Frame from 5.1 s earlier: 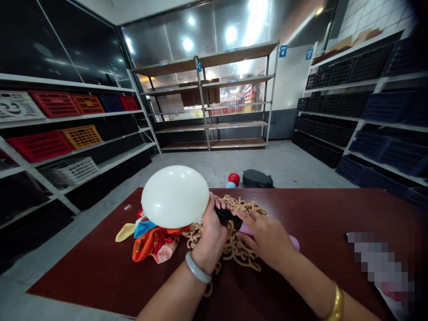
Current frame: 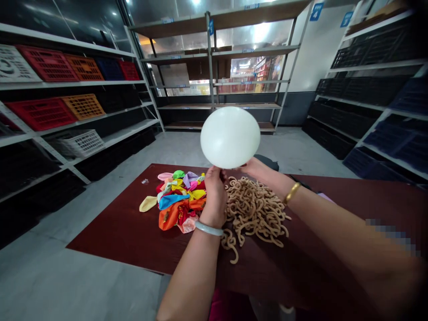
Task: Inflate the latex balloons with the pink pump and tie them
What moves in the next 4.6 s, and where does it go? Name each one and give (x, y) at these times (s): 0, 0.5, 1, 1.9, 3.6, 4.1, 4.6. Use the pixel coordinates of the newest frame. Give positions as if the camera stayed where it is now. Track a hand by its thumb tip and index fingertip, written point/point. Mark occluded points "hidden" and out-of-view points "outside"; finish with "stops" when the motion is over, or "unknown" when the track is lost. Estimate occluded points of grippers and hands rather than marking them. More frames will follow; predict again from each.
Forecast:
white balloon: (230, 137) (210, 152) (207, 156) (214, 152) (278, 147) (269, 152) (302, 159)
tan curved hook: hidden hidden hidden (270, 149) (272, 178) (261, 174) (278, 185)
left hand: (223, 165)/(222, 171) (218, 164)/(221, 170) (220, 165)/(224, 172) (229, 166)/(232, 173) (285, 179)/(278, 183) (268, 175)/(262, 177) (280, 191)/(277, 190)

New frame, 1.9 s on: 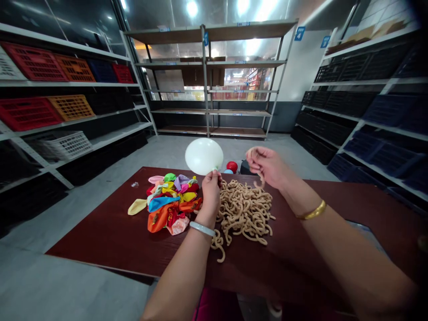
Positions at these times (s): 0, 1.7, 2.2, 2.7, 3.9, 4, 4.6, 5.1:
white balloon: (204, 156) (259, 153) (250, 158) (279, 164) (253, 169) stops
tan curved hook: (253, 154) (256, 180) (246, 177) (261, 187) (258, 195) (259, 197) (262, 193) (263, 193)
left hand: (218, 169)/(221, 176) (266, 181)/(261, 185) (252, 177)/(247, 179) (263, 192)/(260, 191) (256, 189)/(259, 196) (257, 192)/(259, 198) (260, 191)/(261, 198) (262, 192)/(263, 200)
right hand: (250, 155)/(248, 161) (254, 186)/(248, 186) (268, 182)/(263, 187) unknown

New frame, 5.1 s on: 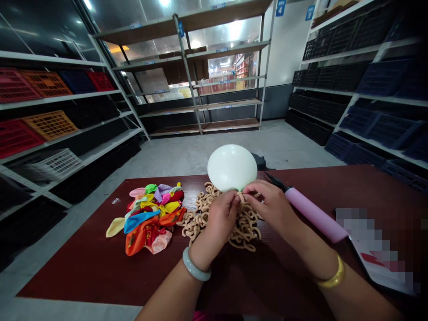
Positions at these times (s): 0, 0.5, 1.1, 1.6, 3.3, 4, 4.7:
white balloon: (232, 168) (234, 169) (228, 168) (228, 166) (204, 169) hidden hidden
lavender balloon: (162, 192) (162, 192) (162, 192) (162, 192) (162, 192) (170, 172) (222, 185)
left hand: (240, 198)/(243, 206) (239, 197)/(242, 202) (237, 201)/(240, 207) (238, 198)/(240, 204) (226, 199)/(227, 188) (211, 198)/(208, 187) (226, 185)/(231, 184)
right hand: (246, 195)/(244, 196) (243, 197)/(242, 199) (241, 201)/(240, 197) (246, 191)/(247, 194) (188, 182)/(189, 179) (170, 164)/(173, 168) (223, 181)/(222, 182)

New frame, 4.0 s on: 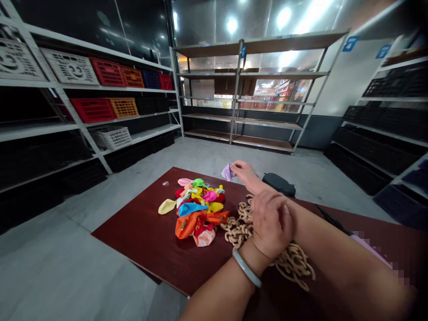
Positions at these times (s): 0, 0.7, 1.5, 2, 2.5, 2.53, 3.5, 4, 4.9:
pink hand pump: (362, 243) (362, 243) (387, 268) (312, 230) (313, 229) (314, 229) (317, 233) stops
lavender balloon: (227, 172) (288, 201) (275, 195) (245, 190) (259, 193) (260, 193) (266, 200) (257, 197) (261, 207)
left hand: (286, 211)/(289, 200) (296, 204)/(294, 204) (270, 192)/(278, 192) (251, 184)/(254, 184) (270, 191)/(270, 192) (271, 192)/(271, 193) (280, 198)/(282, 196) (277, 193)/(272, 188) (277, 198)/(279, 214)
right hand: (229, 164)/(229, 169) (288, 198)/(286, 199) (355, 249)/(364, 245) (298, 231)/(300, 217) (299, 232)/(302, 221) (299, 232)/(302, 221) (301, 236)/(300, 217) (298, 237)/(297, 219) (299, 239)/(295, 217)

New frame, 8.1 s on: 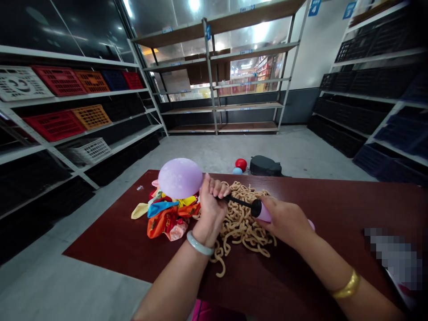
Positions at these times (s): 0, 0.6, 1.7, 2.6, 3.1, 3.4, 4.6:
lavender balloon: (181, 178) (192, 175) (192, 178) (196, 184) (157, 178) (174, 183) (178, 182)
left hand: (210, 173)/(212, 192) (222, 175)/(222, 194) (222, 177)/(222, 194) (231, 184)/(235, 201) (193, 170)/(192, 185) (208, 175)/(209, 191) (214, 178)/(215, 195)

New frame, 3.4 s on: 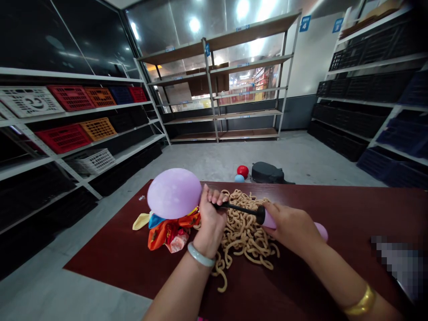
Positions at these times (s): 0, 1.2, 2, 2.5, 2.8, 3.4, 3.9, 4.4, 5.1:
lavender balloon: (175, 193) (179, 192) (165, 181) (186, 189) (196, 189) (164, 186) (190, 184) (152, 183) (191, 188)
left hand: (208, 185)/(210, 200) (214, 187)/(216, 204) (199, 180)/(198, 197) (222, 187)/(224, 204) (233, 191)/(236, 209) (202, 181)/(202, 198) (230, 188)/(233, 207) (191, 179)/(190, 197) (230, 191)/(232, 208)
right hand: (266, 223)/(263, 205) (266, 225)/(262, 206) (261, 225)/(259, 207) (266, 223)/(264, 205) (260, 226)/(260, 212) (265, 222)/(264, 204) (258, 226)/(258, 211) (262, 225)/(260, 206) (259, 228)/(258, 212)

